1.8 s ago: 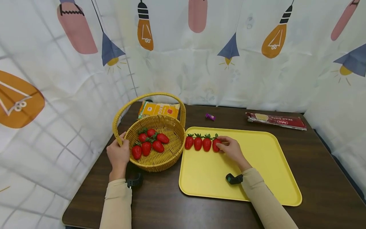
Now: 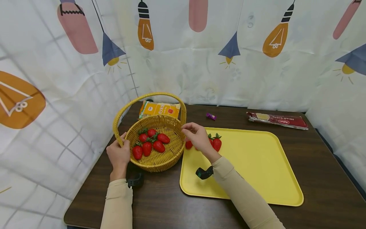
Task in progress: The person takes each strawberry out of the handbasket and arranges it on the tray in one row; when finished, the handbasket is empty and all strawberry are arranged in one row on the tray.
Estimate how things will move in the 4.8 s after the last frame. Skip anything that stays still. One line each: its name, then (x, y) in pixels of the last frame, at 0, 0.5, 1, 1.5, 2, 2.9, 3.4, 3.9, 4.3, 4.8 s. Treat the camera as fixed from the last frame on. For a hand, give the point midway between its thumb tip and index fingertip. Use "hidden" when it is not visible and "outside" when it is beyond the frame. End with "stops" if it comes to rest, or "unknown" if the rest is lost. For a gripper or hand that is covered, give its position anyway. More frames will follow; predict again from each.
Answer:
red strawberry with green leaves: (159, 146) (159, 146) (159, 146) (157, 153) (157, 158) (156, 153) (162, 145) (181, 143) (204, 143) (226, 142)
right hand: (177, 130) (155, 134) (150, 141) (149, 151) (148, 157) (146, 154) (153, 145) (174, 141) (197, 141) (221, 139)

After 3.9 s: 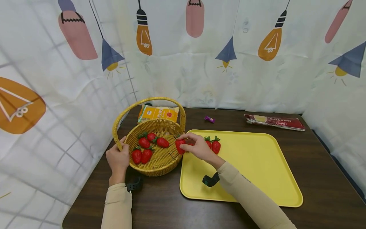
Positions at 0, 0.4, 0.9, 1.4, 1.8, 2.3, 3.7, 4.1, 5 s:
red strawberry with green leaves: (181, 146) (203, 146) (225, 144) (230, 147) (230, 147) (226, 148) stops
right hand: (174, 143) (197, 143) (219, 141) (226, 144) (226, 144) (223, 145) (224, 142) (205, 139) (155, 143)

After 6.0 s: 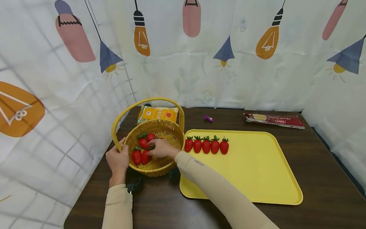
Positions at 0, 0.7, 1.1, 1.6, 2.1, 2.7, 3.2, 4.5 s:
red strawberry with green leaves: (146, 157) (145, 162) (144, 163) (144, 163) (148, 155) (163, 148) (178, 145) (234, 144)
right hand: (140, 152) (135, 160) (134, 163) (134, 164) (137, 154) (153, 146) (171, 142) (229, 142)

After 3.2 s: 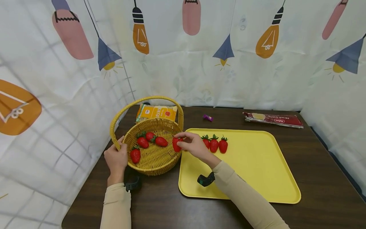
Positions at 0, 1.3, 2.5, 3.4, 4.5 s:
red strawberry with green leaves: (177, 144) (233, 144) (235, 147) (232, 146) (232, 146)
right hand: (170, 141) (229, 141) (233, 145) (229, 145) (240, 137)

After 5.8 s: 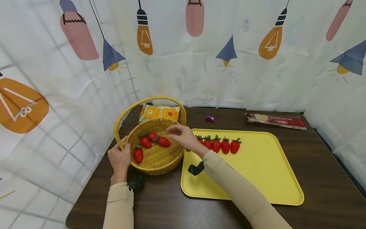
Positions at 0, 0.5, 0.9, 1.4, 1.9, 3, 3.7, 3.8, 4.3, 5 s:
red strawberry with green leaves: (164, 142) (164, 142) (164, 142) (161, 144) (161, 150) (160, 149) (174, 142) (179, 142) (198, 143) (223, 144)
right hand: (161, 134) (154, 135) (155, 137) (154, 145) (153, 152) (151, 149) (165, 141) (170, 140) (189, 140) (216, 141)

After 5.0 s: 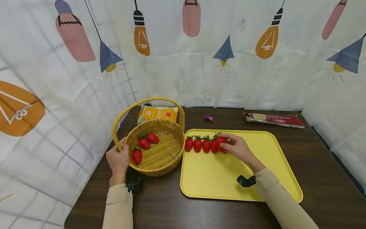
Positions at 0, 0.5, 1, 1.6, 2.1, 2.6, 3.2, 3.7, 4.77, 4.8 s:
red strawberry with green leaves: (221, 144) (237, 142) (244, 144) (248, 146) (245, 146) stops
right hand: (215, 141) (232, 139) (239, 140) (244, 142) (242, 143) (241, 144) (243, 143) (245, 139) (171, 142) (169, 143)

